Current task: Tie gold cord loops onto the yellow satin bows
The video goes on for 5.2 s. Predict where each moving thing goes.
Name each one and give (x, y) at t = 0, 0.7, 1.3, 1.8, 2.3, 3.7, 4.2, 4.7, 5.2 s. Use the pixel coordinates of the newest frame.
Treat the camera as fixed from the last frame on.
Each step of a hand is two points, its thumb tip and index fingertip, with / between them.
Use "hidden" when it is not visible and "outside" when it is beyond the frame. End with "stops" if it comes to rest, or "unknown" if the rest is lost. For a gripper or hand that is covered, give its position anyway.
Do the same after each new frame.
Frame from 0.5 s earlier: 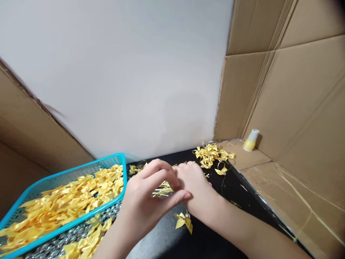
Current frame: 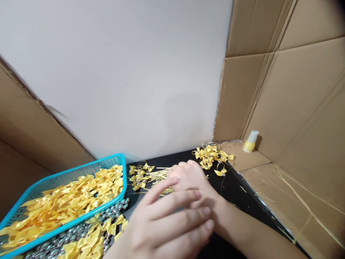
yellow satin bow: (183, 222) (183, 222) (183, 222) (183, 222) (183, 222) (184, 223) (184, 225) (189, 224) (190, 226)
gold cord strand: hidden hidden (177, 202) (180, 201) (183, 201) (180, 190) (184, 183) (186, 181) (184, 177)
left hand: (200, 232)/(216, 228) (167, 195)/(165, 196) (167, 180)/(169, 184) (194, 203)/(200, 195) outside/(240, 240) (174, 225)/(179, 223) (168, 233)/(169, 240) outside/(192, 222) outside/(195, 227)
right hand: (170, 179)/(173, 186) (169, 198)/(168, 199) (172, 182)/(171, 185) (179, 164)/(176, 167) (178, 167)/(176, 169) (178, 153)/(180, 149) (187, 144)/(187, 142) (187, 143)/(188, 141) (188, 141)/(190, 139)

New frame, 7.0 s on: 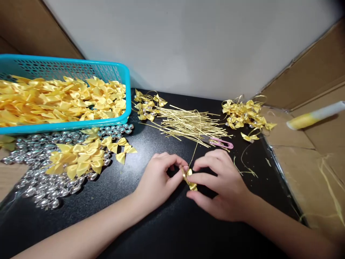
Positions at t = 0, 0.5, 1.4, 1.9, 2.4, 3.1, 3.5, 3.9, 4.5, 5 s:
yellow satin bow: (190, 180) (188, 181) (185, 186) (188, 189) (187, 186) (201, 177) (204, 176) (201, 186) (193, 162) (193, 169)
gold cord strand: (194, 153) (190, 151) (194, 151) (196, 153) (194, 152) (240, 145) (260, 143) (244, 154) (259, 129) (281, 154)
left hand: (187, 169)/(188, 172) (184, 167)/(181, 163) (189, 166)/(183, 161) (186, 174)/(181, 175) (185, 173)/(177, 175) (183, 186)/(188, 195) (181, 194)/(191, 199) (187, 197)/(205, 186) (178, 164)/(177, 163) (261, 184)/(257, 182)
right hand: (190, 194)/(188, 187) (198, 174)/(196, 177) (193, 183)/(193, 185) (203, 173)/(205, 169) (192, 177)/(195, 170) (278, 105)/(284, 96) (329, 90)/outside (293, 99)/(300, 97) outside (344, 123)/(342, 116)

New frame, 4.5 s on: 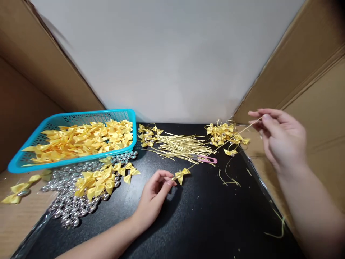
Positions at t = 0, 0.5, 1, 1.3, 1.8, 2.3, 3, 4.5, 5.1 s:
yellow satin bow: (182, 175) (180, 179) (179, 184) (180, 181) (185, 186) (185, 184) (207, 195) (185, 184) (187, 183)
gold cord strand: (221, 146) (223, 160) (190, 161) (193, 162) (200, 164) (196, 163) (198, 166) (198, 164) (189, 165)
left hand: (172, 178)/(172, 178) (221, 182)/(223, 183) (187, 153)/(192, 152) (205, 177)/(209, 173) (201, 167)/(200, 175) (196, 162)/(195, 178) (200, 170)/(202, 182) (199, 166)/(199, 172) (184, 166)/(184, 171)
right hand: (260, 115)/(260, 113) (231, 143)/(235, 139) (198, 165)/(196, 169) (197, 167)/(196, 170) (204, 162)/(202, 161) (199, 159)/(198, 161) (205, 175)/(195, 171) (199, 166)/(200, 168) (198, 161)/(200, 164)

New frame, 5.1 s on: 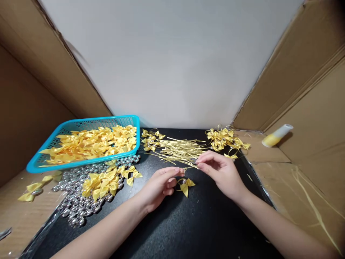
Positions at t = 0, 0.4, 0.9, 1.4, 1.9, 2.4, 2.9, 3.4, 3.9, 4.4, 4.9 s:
yellow satin bow: (187, 186) (186, 186) (188, 184) (188, 184) (188, 184) (188, 184) (188, 184) (188, 184) (188, 184) (183, 184) (179, 178)
gold cord strand: (188, 168) (188, 171) (195, 173) (197, 169) (195, 167) (192, 167) (189, 167) (191, 167) (190, 168) (183, 163) (182, 160)
left hand: (183, 170)/(184, 175) (181, 170)/(180, 181) (168, 167)/(171, 163) (202, 177)/(206, 166) (190, 165)/(191, 171) (181, 181)/(185, 187) (176, 179)/(181, 183) (173, 179)/(176, 183) (173, 189)/(175, 191) (170, 165)/(172, 171) (167, 163)/(169, 164)
right hand: (197, 165)/(199, 167) (196, 163)/(198, 164) (201, 158)/(203, 160) (204, 158)/(206, 158) (206, 155)/(207, 155) (204, 153)/(205, 154) (203, 155)/(204, 155) (204, 151)/(206, 153) (212, 145)/(213, 146) (208, 145)/(209, 147) (204, 151)/(206, 152)

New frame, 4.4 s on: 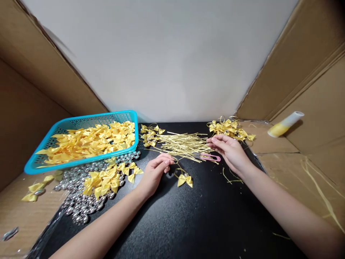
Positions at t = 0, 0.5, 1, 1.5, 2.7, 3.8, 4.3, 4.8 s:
yellow satin bow: (185, 180) (180, 173) (174, 170) (172, 171) (177, 168) (181, 163) (180, 163) (177, 165)
gold cord strand: (184, 158) (183, 155) (184, 158) (183, 157) (185, 158) (190, 155) stops
left hand: (171, 160)/(172, 166) (167, 159)/(169, 159) (165, 159)/(168, 158) (167, 158)/(169, 152) (173, 166)/(173, 155) (170, 166)/(171, 166) (178, 167)/(177, 161) (171, 160)/(172, 161)
right hand: (211, 138)/(211, 140) (206, 144)/(208, 145) (205, 145)/(207, 147) (205, 144)/(208, 145) (203, 147)/(206, 147) (204, 145)/(207, 146) (203, 145)/(206, 147) (207, 141)/(210, 142)

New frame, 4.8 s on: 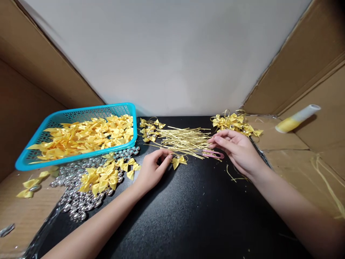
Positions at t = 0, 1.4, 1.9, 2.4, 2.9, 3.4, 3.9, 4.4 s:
yellow satin bow: (178, 161) (187, 176) (196, 180) (193, 181) (194, 180) (198, 179) stops
gold cord strand: (192, 150) (200, 160) (201, 157) (184, 157) (192, 160) (199, 155) (201, 147) (201, 143)
left hand: (172, 156)/(173, 157) (178, 174)/(185, 184) (195, 170)/(201, 161) (183, 167)/(183, 171) (187, 178)/(189, 182) (194, 179)/(193, 184) (197, 179)/(197, 183) (197, 181)/(197, 184)
right hand: (213, 137)/(215, 138) (224, 144)/(224, 144) (219, 142)/(222, 140) (189, 137)/(193, 136) (202, 136)/(206, 137) (207, 122)/(213, 124) (207, 107)/(212, 109) (207, 98)/(209, 101)

